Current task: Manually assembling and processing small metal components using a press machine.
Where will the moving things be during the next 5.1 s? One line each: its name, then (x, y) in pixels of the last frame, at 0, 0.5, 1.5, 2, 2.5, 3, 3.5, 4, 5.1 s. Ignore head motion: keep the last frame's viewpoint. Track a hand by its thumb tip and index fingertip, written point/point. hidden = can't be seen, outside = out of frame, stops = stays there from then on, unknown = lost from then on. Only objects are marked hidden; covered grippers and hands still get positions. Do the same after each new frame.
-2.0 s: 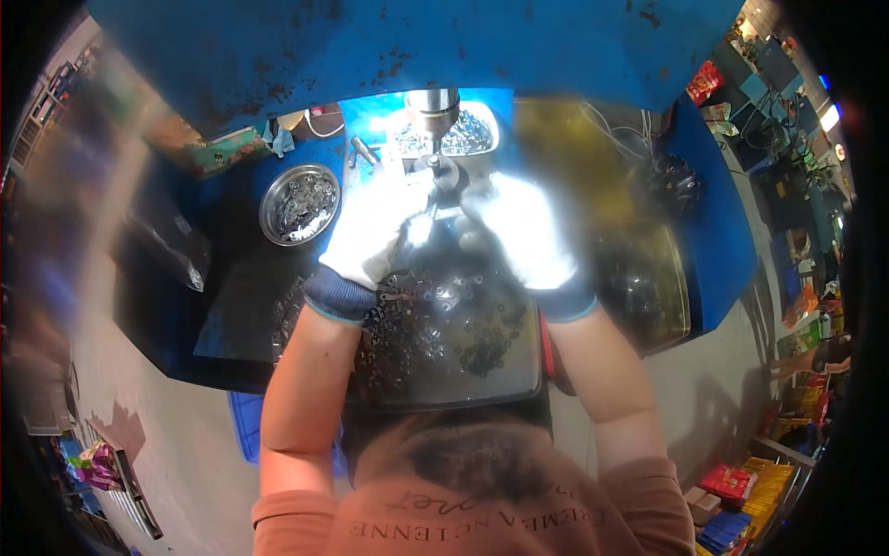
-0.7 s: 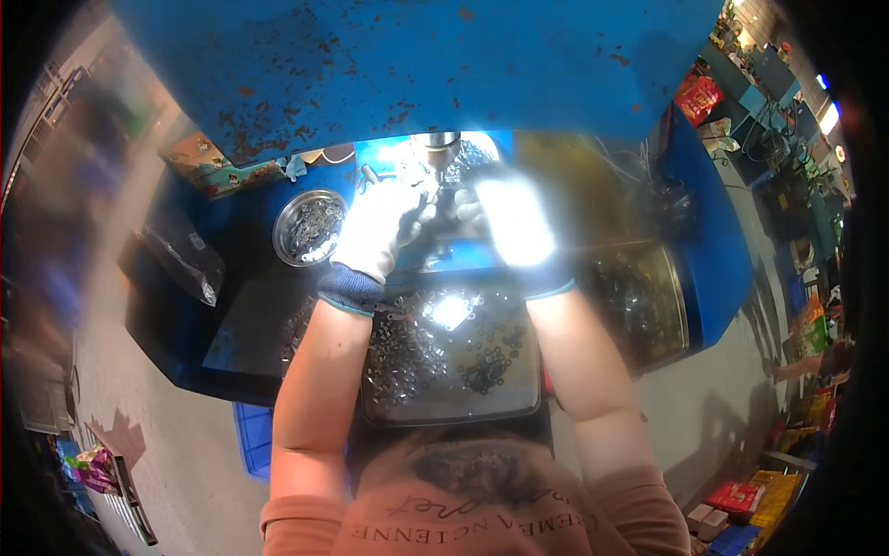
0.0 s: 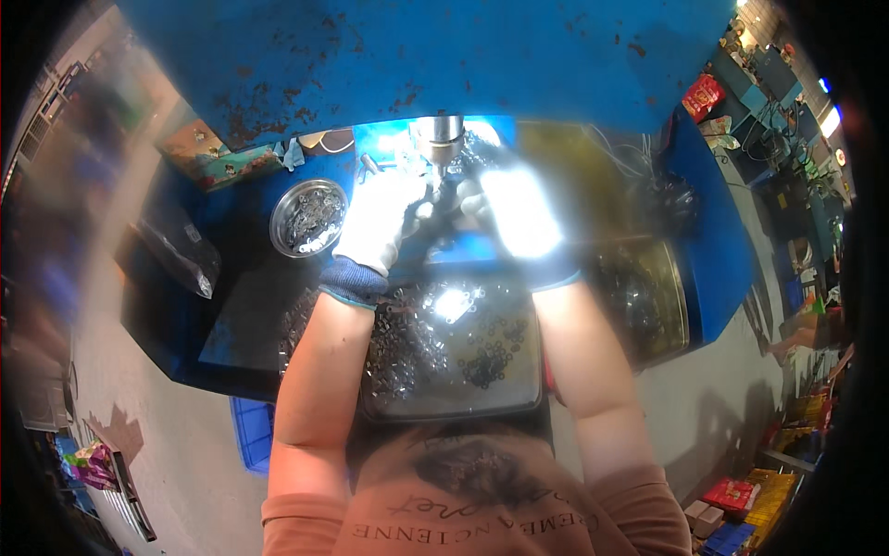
steel hinge assembly: (435, 190) (358, 297) (393, 307) (384, 302) (390, 306) (398, 299) (389, 288) (389, 291) (380, 298)
left hand: (418, 183)/(424, 185) (397, 332)/(404, 318) (429, 345)/(441, 331) (413, 343)/(425, 331) (428, 352)/(432, 352) (440, 337)/(449, 323) (436, 321)/(444, 311) (426, 323)/(430, 322) (414, 336)/(428, 337)
right hand: (487, 176)/(478, 161) (479, 340)/(469, 330) (458, 349)/(447, 333) (471, 364)/(475, 357) (471, 348)/(473, 334) (522, 255)/(517, 236) (473, 136)/(466, 126) (460, 134)/(463, 131) (524, 214)/(522, 209)

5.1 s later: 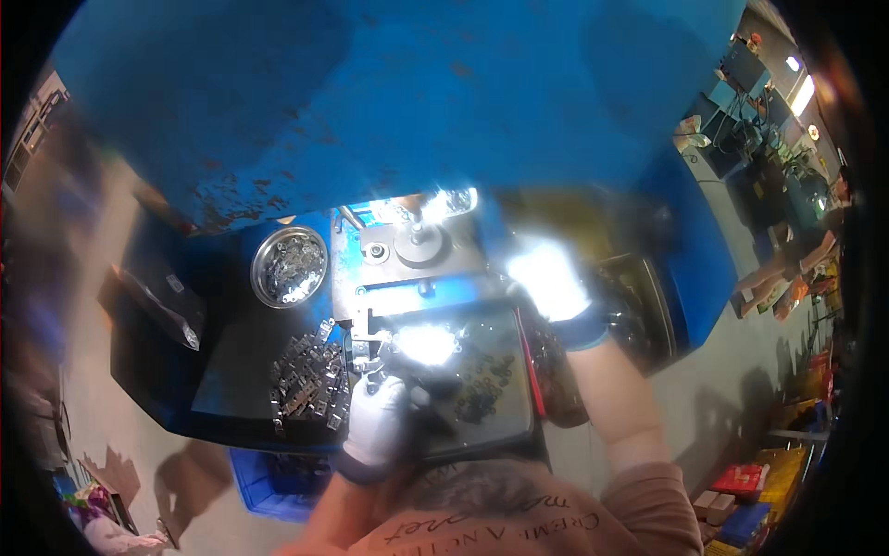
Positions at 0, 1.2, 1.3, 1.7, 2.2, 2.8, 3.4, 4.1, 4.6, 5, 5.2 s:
steel hinge assembly: (365, 347) (359, 350) (360, 350) (360, 347) (360, 356) (359, 354) (352, 310) (348, 269) (349, 230) (348, 229) (337, 232)
left hand: (402, 382)/(416, 381) (399, 382)/(409, 374) (398, 384)/(407, 375) (398, 384)/(406, 366) (398, 389)/(406, 371) (398, 383)/(409, 368) (403, 331)/(408, 310) (397, 296)/(400, 278) (402, 243)/(398, 228) (393, 242)/(395, 235) (380, 256)/(381, 245)
right hand: (499, 253)/(496, 248) (446, 180)/(449, 173) (437, 178)/(435, 170) (450, 174)/(452, 160) (497, 243)/(485, 237) (536, 220)/(519, 204) (448, 305)/(445, 310) (449, 282)/(439, 290) (432, 229)/(418, 234) (437, 230)/(422, 237) (446, 262)/(433, 264)

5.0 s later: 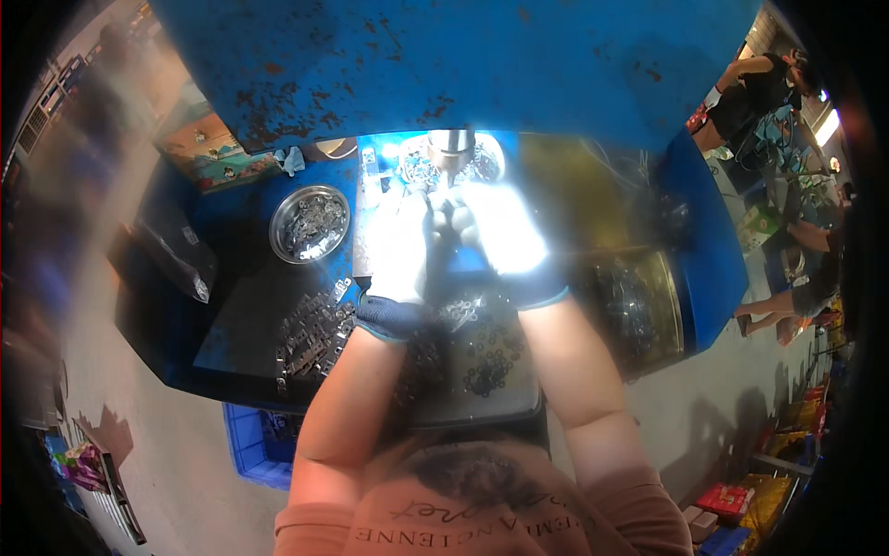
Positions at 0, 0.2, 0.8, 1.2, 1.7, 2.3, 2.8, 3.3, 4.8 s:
steel hinge assembly: (378, 185) (368, 185) (343, 307) (365, 301) (374, 309) (385, 332) (412, 338) (405, 336) (412, 318)
left hand: (422, 202)/(424, 196) (408, 212)/(410, 202) (396, 334)/(396, 316) (410, 335)/(416, 317) (420, 345)/(424, 324) (433, 363)/(453, 345) (463, 367)/(456, 383) (443, 340)/(452, 364) (427, 328)/(441, 332)
right hand: (468, 193)/(452, 199) (475, 224)/(461, 225) (439, 335)/(438, 325) (457, 333)/(440, 333) (487, 353)/(483, 342) (483, 352)/(486, 337) (538, 364)/(542, 353) (621, 315)/(617, 310) (468, 329)/(461, 333)

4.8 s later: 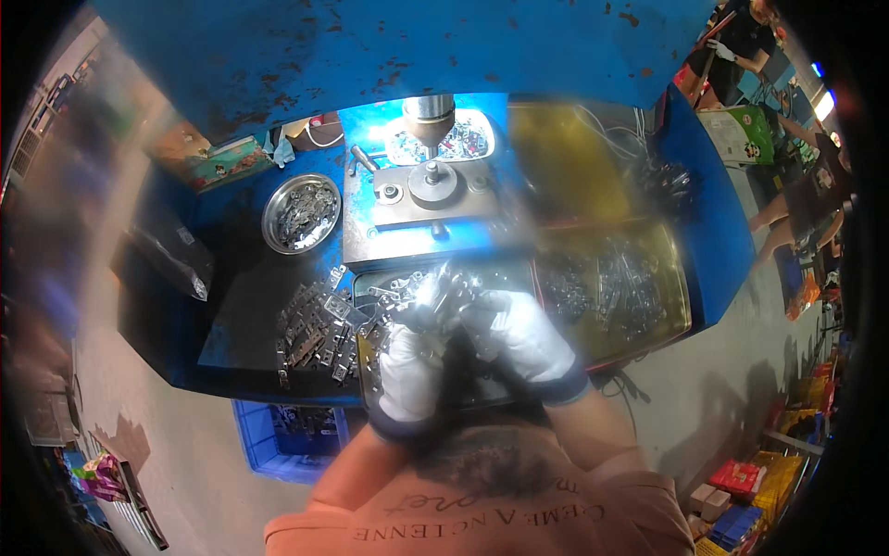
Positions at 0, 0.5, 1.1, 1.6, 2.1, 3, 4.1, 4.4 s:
steel hinge assembly: (406, 303) (373, 218) (374, 214) (369, 214) (268, 439) hidden hidden hidden
steel hinge assembly: hidden hidden hidden hidden hidden (316, 319) (395, 356) (397, 355)
narrow steel link arm: (451, 295) (428, 174) (426, 172) (421, 169) hidden hidden hidden hidden
left hand: (422, 313)/(436, 316) (391, 202)/(405, 180) (399, 205)/(397, 190) (378, 214)/(387, 202) (261, 426)/(235, 389) (309, 316)/(306, 300) (429, 378)/(417, 344) (408, 420)/(408, 407)
right hand: (465, 312)/(458, 316) (432, 204)/(440, 214) (438, 193)/(447, 211) (436, 192)/(439, 203) (511, 366)/(502, 374) (421, 360)/(426, 358) (451, 400)/(439, 378) (471, 384)/(465, 377)

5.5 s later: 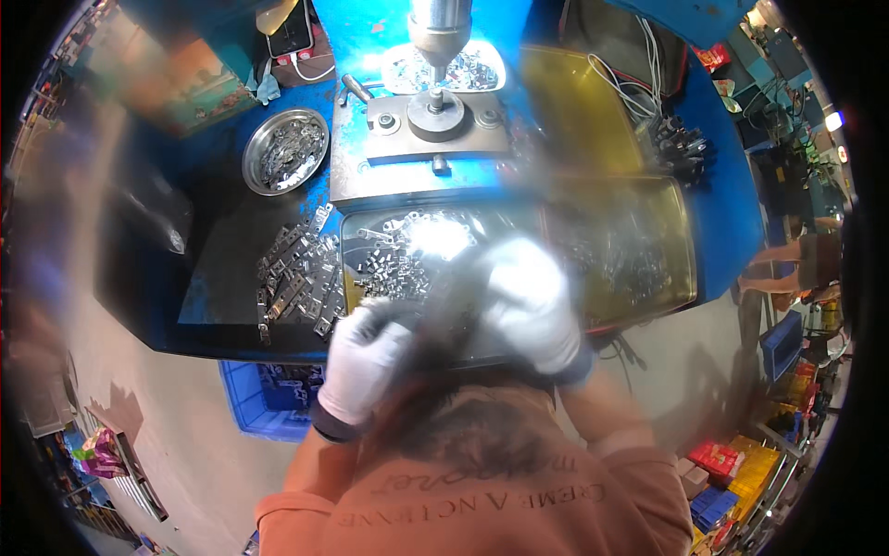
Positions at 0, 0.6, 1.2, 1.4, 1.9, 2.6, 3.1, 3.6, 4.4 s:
steel hinge assembly: (406, 306) (427, 257) (438, 242) (448, 195) (438, 111) (430, 241) (391, 250) (403, 286) (392, 243)
left hand: (406, 319)/(412, 309) (425, 267)/(426, 258) (445, 266)/(446, 254) (442, 217)/(450, 201) (429, 111)/(432, 118) (415, 250)/(423, 235) (419, 276)/(415, 258) (436, 308)/(428, 294) (425, 261)/(428, 243)
right hand: (478, 308)/(475, 292) (473, 259)/(469, 243) (473, 280)/(467, 267) (467, 208)/(464, 204) (488, 112)/(461, 88) (475, 247)/(471, 239) (444, 280)/(443, 274) (464, 343)/(452, 326) (495, 252)/(499, 232)

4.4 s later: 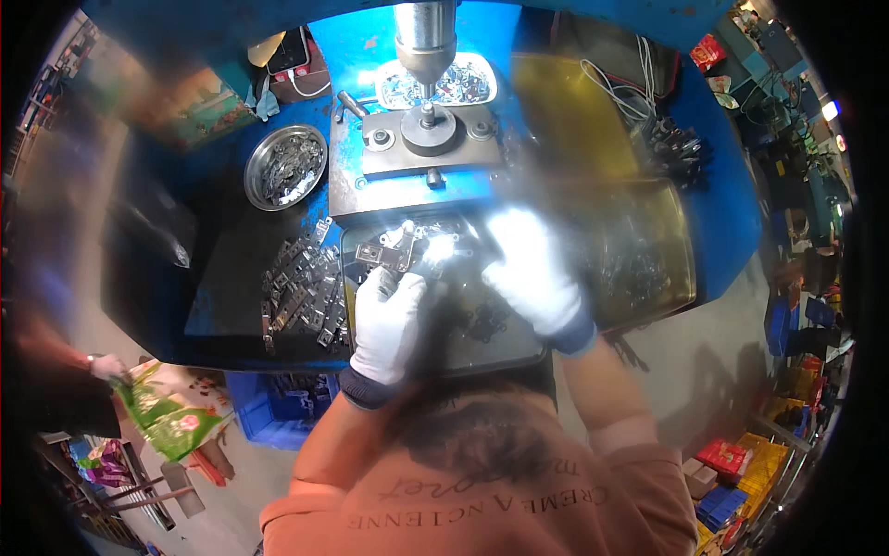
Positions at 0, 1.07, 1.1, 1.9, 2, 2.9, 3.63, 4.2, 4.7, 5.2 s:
steel hinge assembly: (389, 254) hidden hidden (390, 246) (393, 240) (409, 97) (422, 100) (428, 98) (346, 223) (391, 276)
left hand: (421, 271)/(424, 254) (457, 275)/(456, 252) (453, 273)/(453, 250) (430, 269)/(421, 229) (433, 266)/(430, 225) (417, 119)/(420, 116) (413, 110)/(415, 117) (412, 95)/(416, 107) (349, 235)/(364, 218) (420, 296)/(406, 257)
right hand: (490, 261)/(493, 241) (551, 143)/(551, 131) (550, 142)/(549, 129) (471, 274)/(463, 263) (465, 277)/(459, 269) (476, 103)/(467, 96) (468, 80)/(462, 77) (469, 77)/(466, 76) (444, 300)/(442, 291) (464, 298)/(454, 277)

